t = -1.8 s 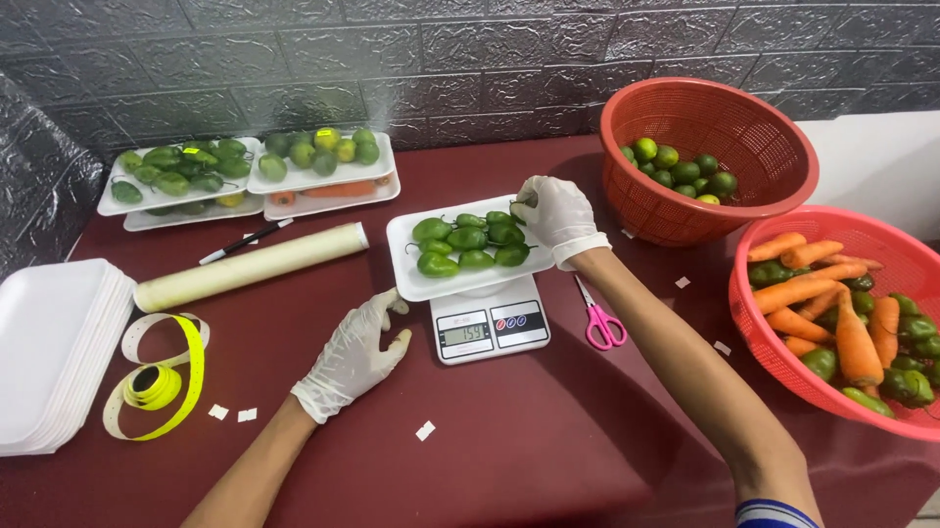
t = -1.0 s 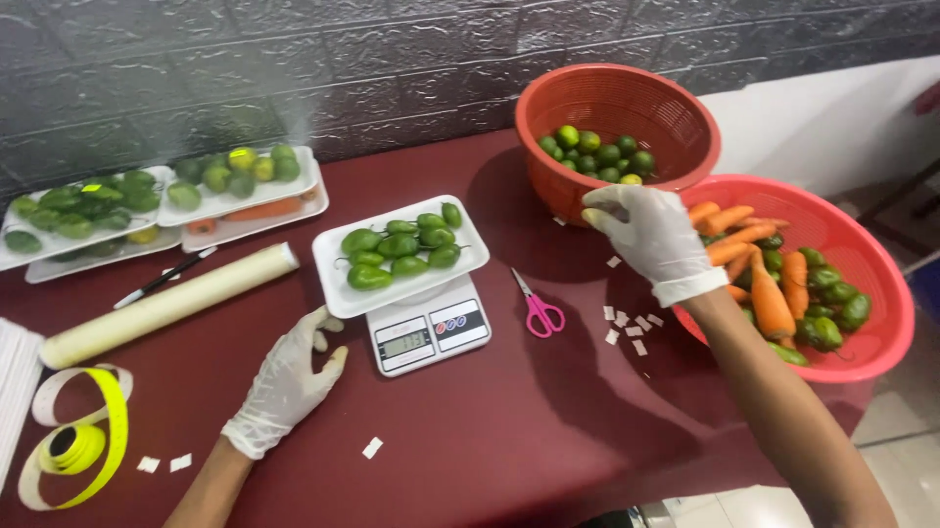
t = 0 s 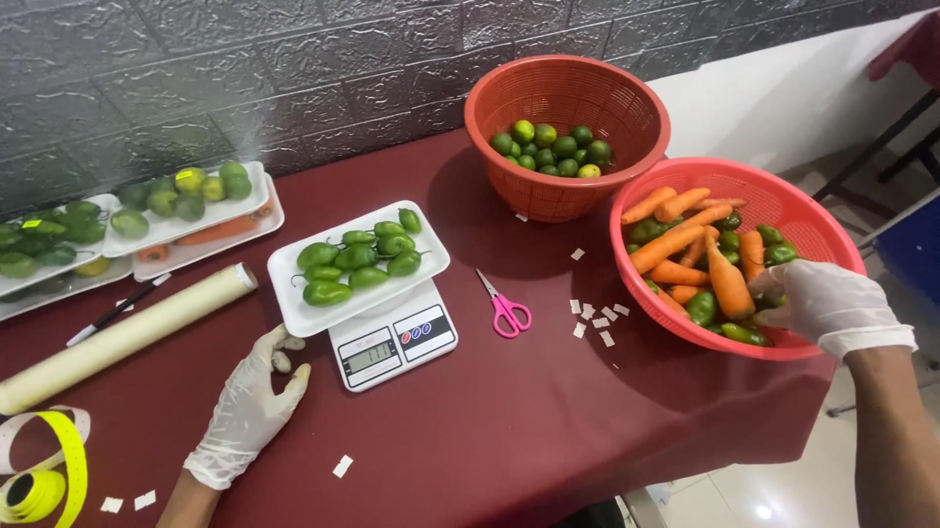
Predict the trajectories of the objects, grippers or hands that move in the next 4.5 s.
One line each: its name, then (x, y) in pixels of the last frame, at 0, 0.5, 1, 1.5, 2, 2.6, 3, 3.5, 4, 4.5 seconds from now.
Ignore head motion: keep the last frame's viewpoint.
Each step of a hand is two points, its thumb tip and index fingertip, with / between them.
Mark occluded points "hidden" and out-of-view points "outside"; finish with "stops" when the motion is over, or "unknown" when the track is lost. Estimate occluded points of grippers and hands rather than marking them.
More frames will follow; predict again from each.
small dark green pepper: (767, 295) (650, 237) (472, 224) (427, 238) stops
green pepper: hidden hidden hidden hidden hidden hidden hidden hidden (779, 243) (627, 215)
right hand: (760, 325)/(758, 294) (650, 256)/(648, 230) (475, 241)/(468, 212) (424, 248)/(418, 229) (420, 250)/(408, 228) (452, 218)/(439, 199) (574, 209)/(562, 177) (742, 241)/(737, 220) (770, 259)/(768, 232) (620, 221)/(626, 196)

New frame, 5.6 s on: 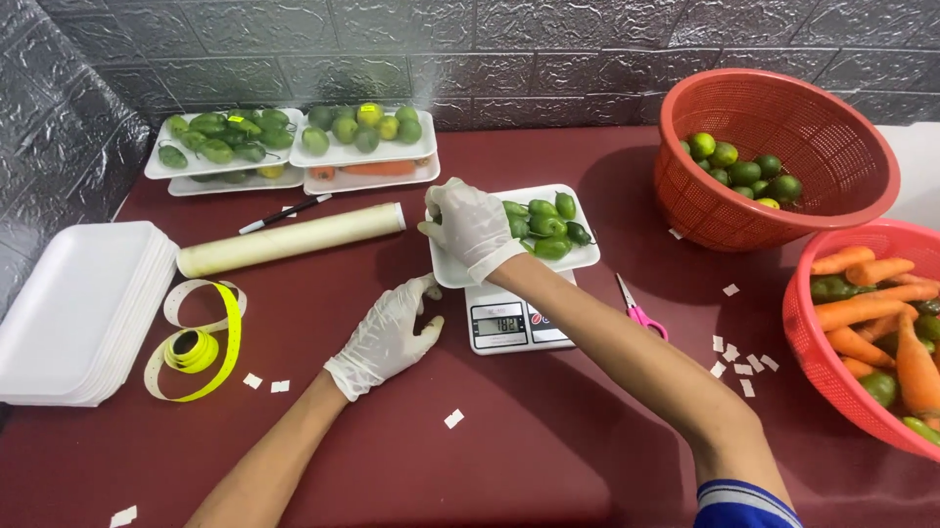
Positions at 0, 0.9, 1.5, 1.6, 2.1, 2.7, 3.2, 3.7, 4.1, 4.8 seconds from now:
white foam tray of green peppers: (515, 236) (515, 236) (515, 236) (515, 236) (515, 236) (485, 257) (479, 253) (467, 252) (480, 259) (503, 303)
white digital kitchen scale: (508, 307) (508, 307) (508, 307) (508, 307) (508, 307) (508, 307) (520, 305) (564, 202) (574, 175) (587, 172)
green pepper: (566, 205) (566, 205) (566, 205) (566, 205) (566, 205) (542, 224) (530, 221) (527, 221) (542, 231) hidden
small dark green pepper: (579, 233) (579, 233) (579, 233) (579, 233) (579, 233) (551, 255) (546, 253) (541, 255) (554, 268) hidden
green pepper: (436, 214) (448, 233) (448, 233) (448, 233) (448, 233) (416, 244) (399, 244) (390, 246) (404, 254) (444, 289)
left hand: (440, 323)/(440, 287) (439, 324)/(443, 279) (435, 318)/(441, 276) (427, 308)/(431, 266) (443, 282)/(431, 249) (403, 261)/(423, 248) (390, 264)/(405, 246) (381, 261)/(396, 242) (397, 271)/(410, 251) (447, 310)/(441, 276)
right hand: (427, 229)/(437, 216) (710, 241)/(710, 230) (917, 303)/(912, 297) (883, 308)/(878, 292) (606, 285)/(612, 241) (566, 292)/(569, 252) (547, 344)/(550, 302) (582, 261)/(575, 233) (590, 230)/(588, 203) (532, 302)/(520, 264)

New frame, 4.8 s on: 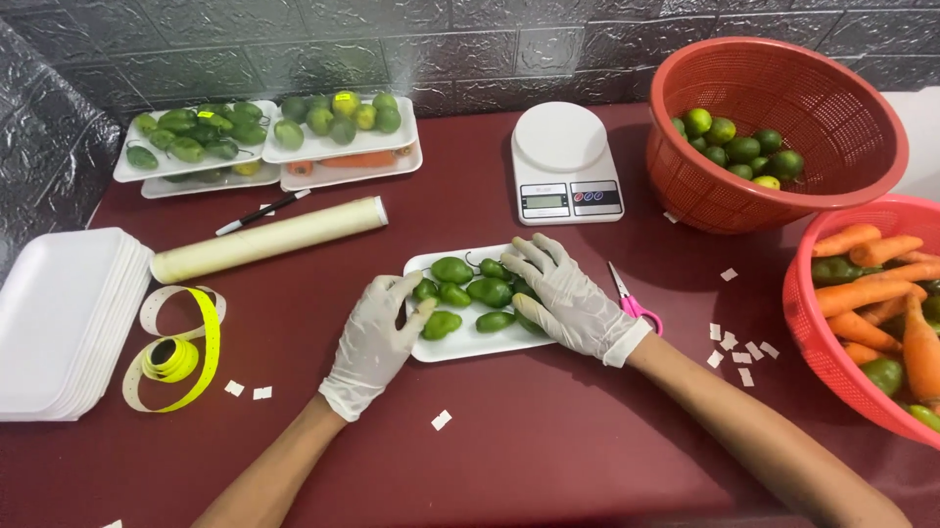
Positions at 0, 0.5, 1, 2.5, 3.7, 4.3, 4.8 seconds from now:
white foam tray of green peppers: (486, 302) (486, 300) (498, 301) (495, 321) (515, 348) (535, 341) (584, 305)
green pepper: hidden hidden (553, 263) (528, 260) (492, 273) (495, 273) (544, 244)
small dark green pepper: hidden hidden (564, 314) (563, 299) (545, 278) (547, 271) (596, 241)
green pepper: (423, 290) (426, 291) (430, 297) (444, 353) (517, 408) (543, 401) (594, 360)
left hand: (428, 311)/(421, 275) (438, 305)/(418, 277) (432, 305)/(410, 269) (421, 297)/(417, 307) (451, 364)/(447, 373) (470, 368)/(464, 378) (429, 322)/(432, 313)
right hand: (518, 300)/(504, 260) (505, 312)/(498, 257) (560, 252)/(529, 227) (576, 246)/(563, 222) (599, 251)/(585, 243) (574, 291)/(566, 246) (625, 269)/(619, 222)

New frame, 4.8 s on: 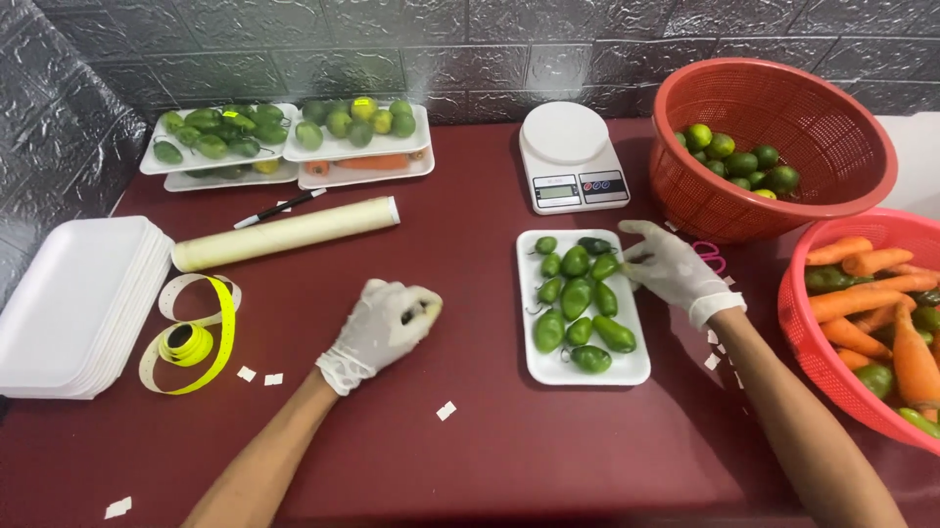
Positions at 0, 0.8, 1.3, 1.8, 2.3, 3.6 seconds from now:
white foam tray of green peppers: (582, 305) (644, 298) stops
roll of cling film: (285, 235) (288, 235) (302, 244) (407, 287) (434, 240) (436, 262)
green pepper: (545, 245) (612, 236) (621, 239) (621, 239) hidden hidden
small dark green pepper: (595, 245) (662, 240) stops
green pepper: (590, 358) (650, 348) (654, 351) (661, 354) hidden hidden
left hand: (432, 315)/(436, 307) (323, 261)/(307, 206) (337, 255)/(332, 213) (423, 298)/(424, 258) (415, 306)/(409, 251) (427, 333)/(433, 305)
right hand: (622, 271)/(617, 226) (706, 263)/(698, 235) (564, 327)/(560, 279) (487, 307)/(512, 220) (472, 169)/(475, 89) (505, 154)/(457, 105)

